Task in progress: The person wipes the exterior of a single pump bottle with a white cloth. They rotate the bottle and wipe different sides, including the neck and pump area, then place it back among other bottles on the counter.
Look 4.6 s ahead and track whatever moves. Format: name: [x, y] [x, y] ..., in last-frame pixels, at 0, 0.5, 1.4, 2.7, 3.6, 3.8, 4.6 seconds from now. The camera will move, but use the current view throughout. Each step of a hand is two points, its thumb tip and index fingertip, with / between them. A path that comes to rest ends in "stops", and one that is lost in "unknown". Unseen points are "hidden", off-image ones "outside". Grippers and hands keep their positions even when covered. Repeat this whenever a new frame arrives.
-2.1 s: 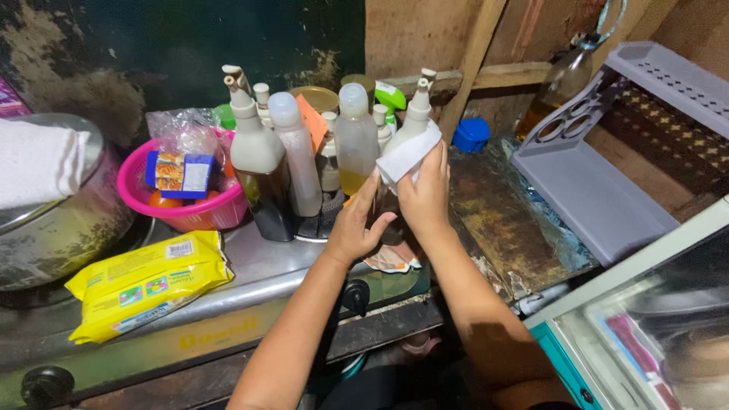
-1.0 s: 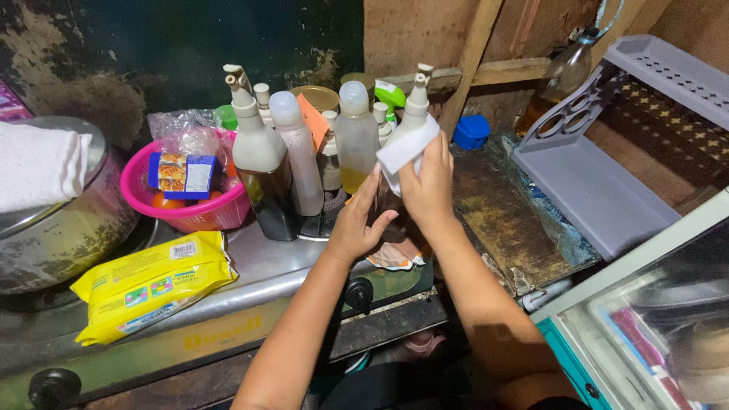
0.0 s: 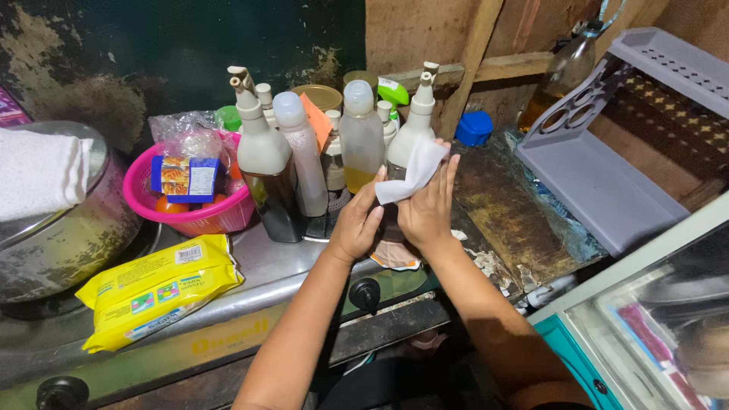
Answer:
white wiping cloth: [416, 173] [406, 191] [405, 182] [408, 191] [423, 183] stops
right hand: [397, 187]/[426, 151] [399, 209]/[404, 179] [396, 199]/[394, 170] [395, 206]/[415, 172] [414, 189]/[412, 177] [418, 191]/[414, 178] [410, 190]/[412, 181]

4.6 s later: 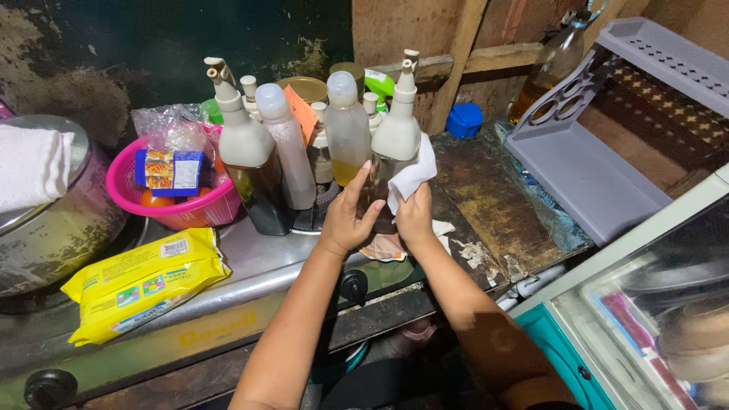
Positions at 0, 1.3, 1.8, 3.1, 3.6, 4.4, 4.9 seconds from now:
white wiping cloth: [413, 174] [405, 196] [411, 168] [405, 146] [390, 139] [395, 181] [389, 132]
left hand: [381, 203]/[366, 164] [373, 201]/[363, 162] [385, 210]/[358, 160] [386, 217]/[358, 162] [384, 217]/[357, 162] [374, 207]/[356, 162] [375, 210]/[358, 164]
right hand: [397, 182]/[399, 174] [389, 201]/[392, 188] [399, 175]/[401, 157] [401, 142]/[397, 119] [371, 152]/[399, 117] [376, 190]/[406, 156] [380, 135]/[394, 107]

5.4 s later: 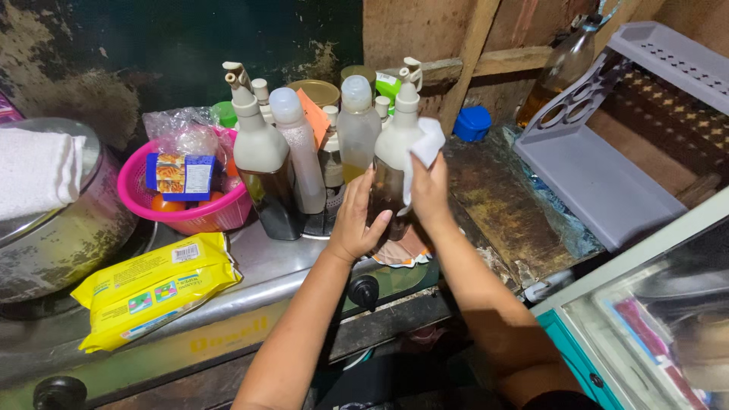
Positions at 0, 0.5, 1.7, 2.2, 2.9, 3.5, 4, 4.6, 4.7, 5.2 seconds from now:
white wiping cloth: [423, 149] [405, 138] [412, 193] [411, 193] [416, 181] [422, 167] [429, 160] [421, 165] [420, 163] [416, 142]
left hand: [389, 213]/[370, 167] [390, 214]/[372, 167] [388, 213]/[373, 169] [389, 211]/[371, 168] [388, 217]/[370, 175] [409, 213]/[372, 167] [409, 213]/[373, 163] [406, 211]/[366, 165] stops
right hand: [411, 151]/[411, 137] [393, 143]/[406, 114] [390, 202]/[419, 165] [390, 204]/[416, 165] [391, 193]/[420, 149] [417, 176]/[409, 164] [425, 169]/[420, 144] [410, 184]/[417, 146] [409, 184]/[418, 144] [406, 162]/[420, 116]

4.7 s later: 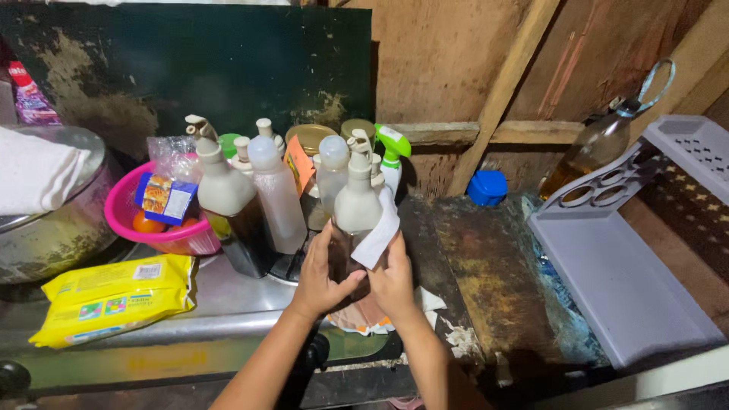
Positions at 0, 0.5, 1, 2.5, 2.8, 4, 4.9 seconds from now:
white wiping cloth: [379, 232] [365, 215] [384, 212] [382, 251] [386, 241] [380, 233] [382, 261]
left hand: [363, 274]/[329, 221] [359, 275]/[328, 221] [360, 274]/[327, 219] [358, 275]/[326, 220] [350, 276]/[327, 220] [342, 275]/[324, 219] [348, 271]/[331, 224]
right hand: [363, 251]/[383, 213] [351, 233]/[373, 191] [374, 228]/[370, 210] [367, 260]/[375, 237] [361, 262]/[376, 235] [355, 255]/[374, 224] [372, 267]/[375, 245]

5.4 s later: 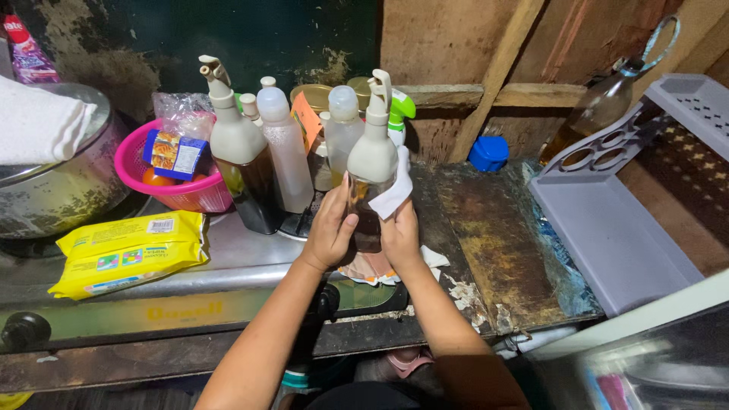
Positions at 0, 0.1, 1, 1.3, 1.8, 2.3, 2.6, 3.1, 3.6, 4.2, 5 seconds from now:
white wiping cloth: [394, 189] [394, 191] [390, 201] [386, 230] [385, 227] [395, 200] [395, 205] [392, 211] [398, 202] [395, 212] [398, 217]
left hand: [355, 215]/[346, 175] [355, 215]/[345, 175] [354, 217]/[337, 172] [357, 219]/[339, 172] [357, 217]/[348, 186] [356, 216]/[346, 187] [355, 216]/[346, 187] [356, 216]/[348, 187] [378, 236]/[346, 187] [378, 239]/[345, 185] [373, 229]/[345, 180]
right hand: [381, 204]/[391, 175] [379, 205]/[385, 179] [372, 211]/[390, 178] [371, 239]/[382, 208] [364, 237]/[386, 210] [377, 202]/[394, 170] [376, 208]/[387, 181] [376, 213]/[388, 182] [386, 200]/[387, 187] [384, 215]/[384, 196] [390, 212]/[387, 204]

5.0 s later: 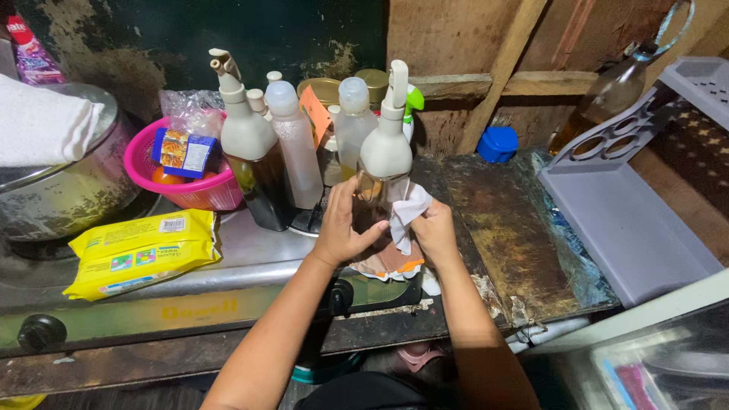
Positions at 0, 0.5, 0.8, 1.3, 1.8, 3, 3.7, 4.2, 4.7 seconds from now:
white wiping cloth: [409, 212] [413, 191] [410, 196] [407, 215] [410, 190] [388, 191] [388, 199] [402, 201] [399, 196]
right hand: [402, 207]/[398, 199] [403, 190]/[403, 170] [405, 192]/[401, 177] [400, 214]/[396, 203] [403, 187]/[400, 171] [366, 202]/[393, 173] [365, 203]/[394, 176] [397, 198]/[398, 180] [376, 202]/[402, 165]

